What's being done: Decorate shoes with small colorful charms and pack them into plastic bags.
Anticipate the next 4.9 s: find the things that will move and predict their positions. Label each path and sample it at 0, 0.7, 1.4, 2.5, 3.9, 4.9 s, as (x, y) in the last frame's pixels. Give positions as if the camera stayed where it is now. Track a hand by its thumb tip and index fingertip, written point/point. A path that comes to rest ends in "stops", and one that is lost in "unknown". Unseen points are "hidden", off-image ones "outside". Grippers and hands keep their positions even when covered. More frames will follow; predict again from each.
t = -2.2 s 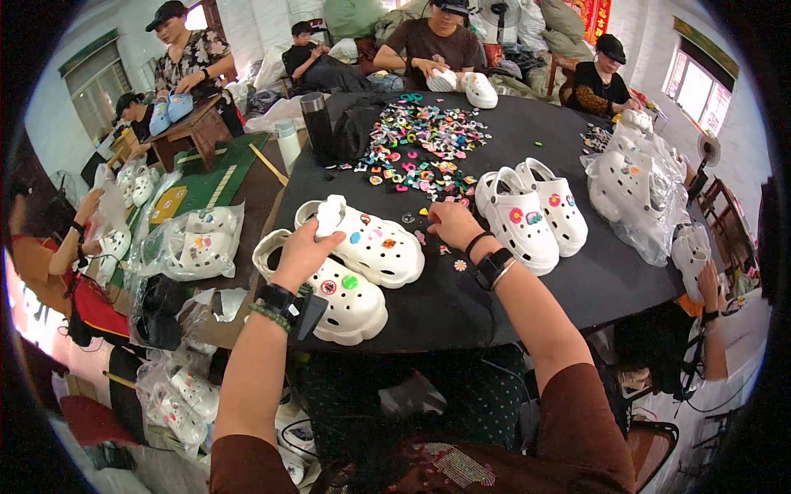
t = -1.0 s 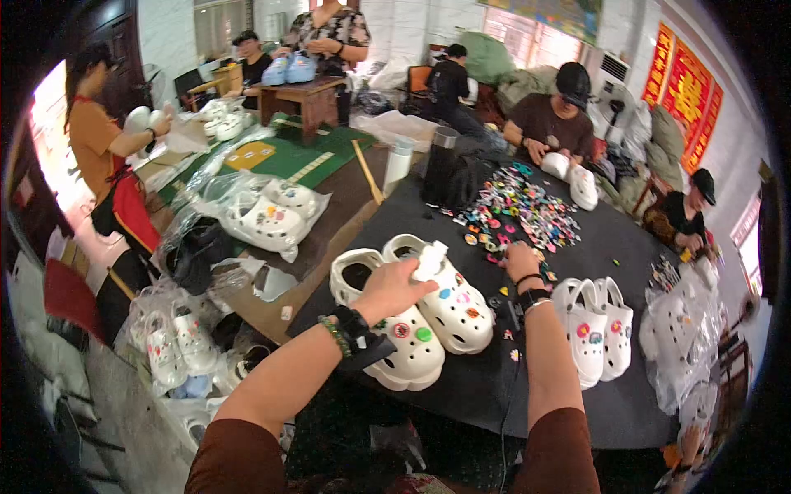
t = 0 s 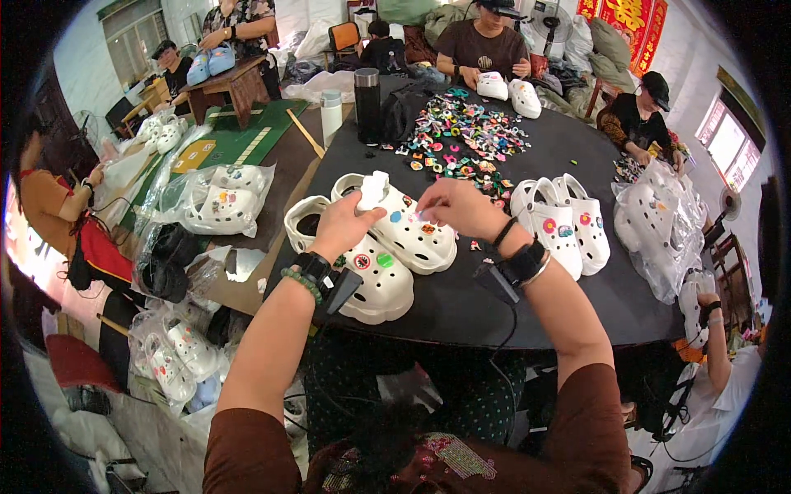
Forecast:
small light pink charm: (421, 216) (434, 201) (421, 198) (387, 212) (405, 198) hidden
left hand: (384, 212)/(371, 203) (376, 218)/(369, 206) (378, 218)/(371, 204) (388, 217)/(375, 212) (381, 216)/(372, 209) (390, 220)/(378, 218)
right hand: (426, 213)/(420, 207) (439, 205)/(438, 200) (421, 210)/(419, 205) (424, 223)/(416, 203) (424, 218)/(417, 198) (428, 223)/(422, 205)

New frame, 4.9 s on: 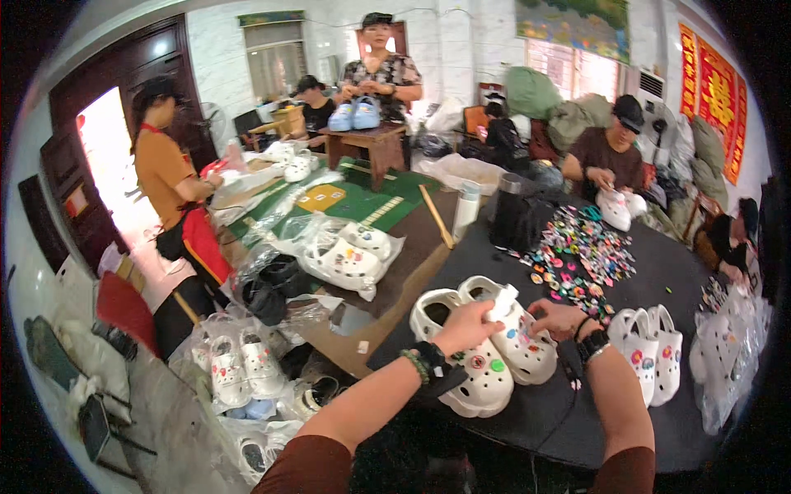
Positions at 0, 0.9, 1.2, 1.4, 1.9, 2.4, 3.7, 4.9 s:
white clog with blue, pink and orange charms: (513, 331) (512, 332) (509, 332) (510, 332) (513, 330) (490, 311) (479, 304) (473, 303)
white clog with green and red charms: (470, 362) (470, 362) (470, 362) (470, 362) (466, 360) (454, 351) stops
left hand: (505, 326)/(494, 321) (496, 325)/(492, 312) (494, 326)/(491, 314) (493, 322)/(490, 309) (489, 316)/(480, 316) (458, 304)/(452, 292) (459, 300)/(447, 291) (460, 321)/(451, 298)
right hand: (533, 335)/(532, 315) (524, 332)/(529, 310) (523, 335)/(536, 308) (530, 326)/(538, 312) (567, 366)/(570, 354) (582, 382)/(588, 374) (583, 345)/(584, 340) (592, 309)/(588, 315)

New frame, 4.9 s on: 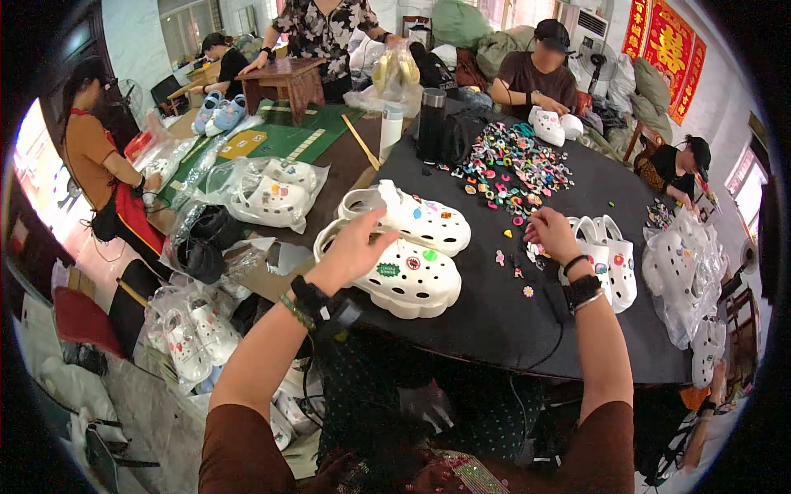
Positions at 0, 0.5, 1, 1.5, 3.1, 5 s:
small bright pink charm: (531, 219) (444, 259) (423, 277) (422, 273) hidden (422, 281)
left hand: (396, 236)/(384, 214) (404, 255)/(380, 249) (417, 272)/(402, 264) (415, 271)/(405, 265) (419, 280)/(424, 267) (359, 253)/(359, 233)
right hand: (534, 217)/(531, 223) (447, 265)/(445, 258) (426, 286)/(431, 278) (424, 280)/(430, 278) (422, 289)/(419, 228) (487, 310)/(495, 295)

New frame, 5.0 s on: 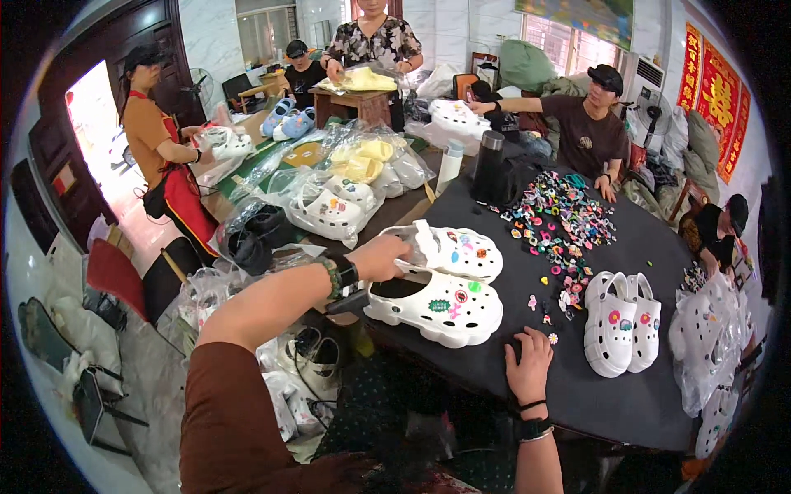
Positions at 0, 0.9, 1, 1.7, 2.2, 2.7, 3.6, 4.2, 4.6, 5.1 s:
white clog with green and red charms: (435, 306) (392, 145) (388, 108) hidden hidden hidden hidden hidden hidden hidden
plastic bag of clogs with dark charms: (225, 144) (225, 144) (225, 144) (225, 144) (225, 144) (225, 144) (359, 190) (335, 176) (401, 183) (481, 249)
plastic bag of clogs with colorful charms: (331, 207) (331, 207) (331, 207) (331, 207) (331, 207) (331, 207) (343, 217) (318, 234) (384, 251) (481, 335)
left hand: (399, 276)/(403, 258) (354, 162)/(355, 149) (356, 131)/(351, 121) (338, 207)/(338, 205) (274, 199)/(268, 203) (300, 179)/(285, 161) (325, 136)/(322, 142) (279, 89)/(283, 91) (330, 83)/(336, 76) (411, 199)/(407, 206)
right hand: (509, 350)/(520, 337) (515, 362)/(522, 347) (518, 358)/(524, 343) (516, 352)/(522, 338) (518, 351)/(523, 338) (518, 361)/(523, 346) (506, 356)/(515, 344) (503, 352)/(513, 340) (524, 348)/(529, 340) (491, 350)/(544, 282)

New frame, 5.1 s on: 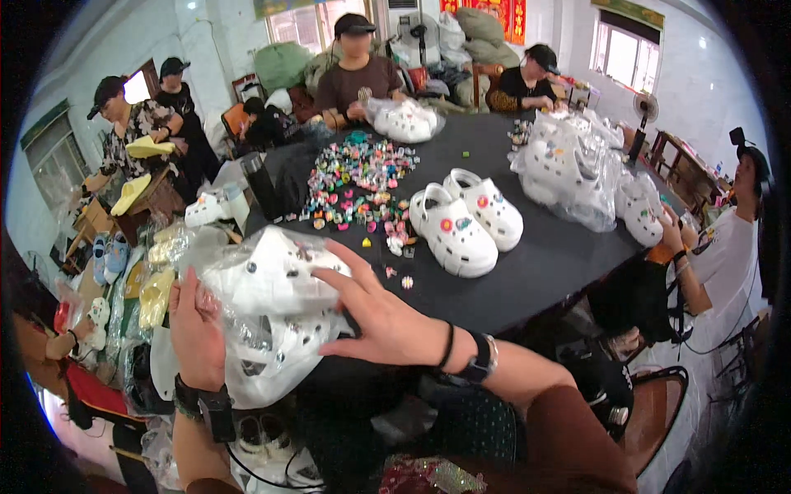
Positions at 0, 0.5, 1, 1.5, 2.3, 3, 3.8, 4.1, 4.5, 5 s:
white clog with pink flower and teal charm: (452, 230) (452, 230) (452, 230) (452, 230) (452, 230) (452, 230) (452, 230) (450, 235) (457, 235) (348, 303)
white clog with pink flower and blue charms: (486, 207) (486, 207) (486, 207) (486, 207) (486, 207) (486, 207) (489, 214) (479, 209) (487, 206) (321, 244)
plastic bag of clogs with dark charms: (269, 274) (279, 289) (245, 274) (224, 269) (530, 53) (494, 126) (484, 126) stops
plastic bag of clogs with colorful charms: (274, 358) (267, 395) (271, 379) (261, 348) (461, 84) (474, 169) (482, 163) stops
left hand: (192, 278)/(193, 286) (222, 340)/(222, 343) (249, 390)/(243, 367) (194, 422)/(186, 391) (310, 353)/(309, 341) (316, 358)/(314, 338) (321, 354)/(319, 337) (323, 352)/(318, 334) (330, 351)/(324, 333) (275, 340)/(256, 319)
right hand: (330, 349)/(318, 269) (261, 378)/(224, 292) (247, 349)/(242, 339) (258, 266)/(254, 265) (505, 55)/(498, 45) (510, 153)/(512, 128) (477, 234)/(458, 202) (476, 236)/(462, 209) (484, 236)/(467, 208) (378, 288)/(349, 272)

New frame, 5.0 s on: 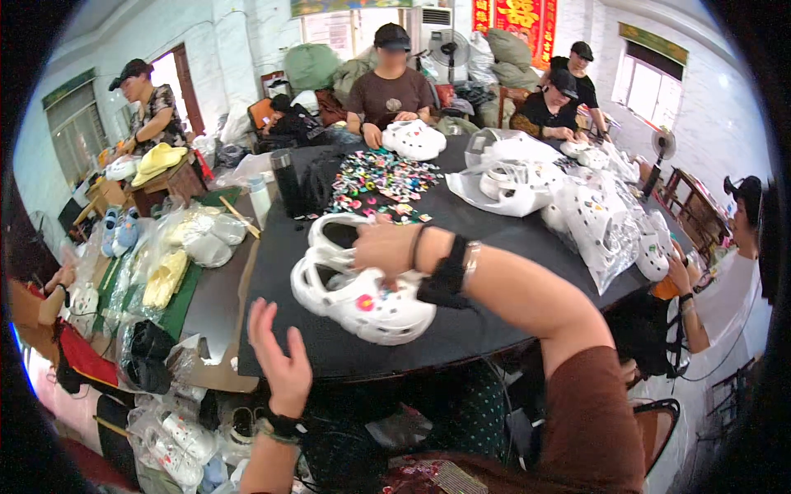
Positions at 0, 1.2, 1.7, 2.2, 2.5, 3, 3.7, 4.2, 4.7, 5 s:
white clog with pink flower and teal charm: (365, 303) (351, 321) (349, 299) (353, 302) (349, 302) (333, 312) stops
white clog with pink flower and blue charms: (352, 241) (373, 251) (373, 251) (372, 247) (391, 239) (373, 241) (353, 241) (331, 245) (332, 253) (335, 252)
small dark charm: hidden hidden hidden hidden hidden hidden hidden (408, 267) (426, 261) (435, 264)
left hand: (292, 329)/(275, 306) (330, 319)/(316, 291) (338, 263)/(323, 251) (342, 248)/(335, 255) (336, 261)/(336, 266) (315, 273)/(310, 271) (318, 268)/(314, 270) stops
right hand: (396, 291)/(370, 272) (390, 386)/(386, 372) (392, 355)/(389, 327) (389, 361)/(384, 334) (385, 365)/(383, 331) (375, 368)/(371, 336) (401, 271)/(408, 263) (412, 267)/(411, 263) (431, 258)/(430, 256) (440, 263)/(438, 262)

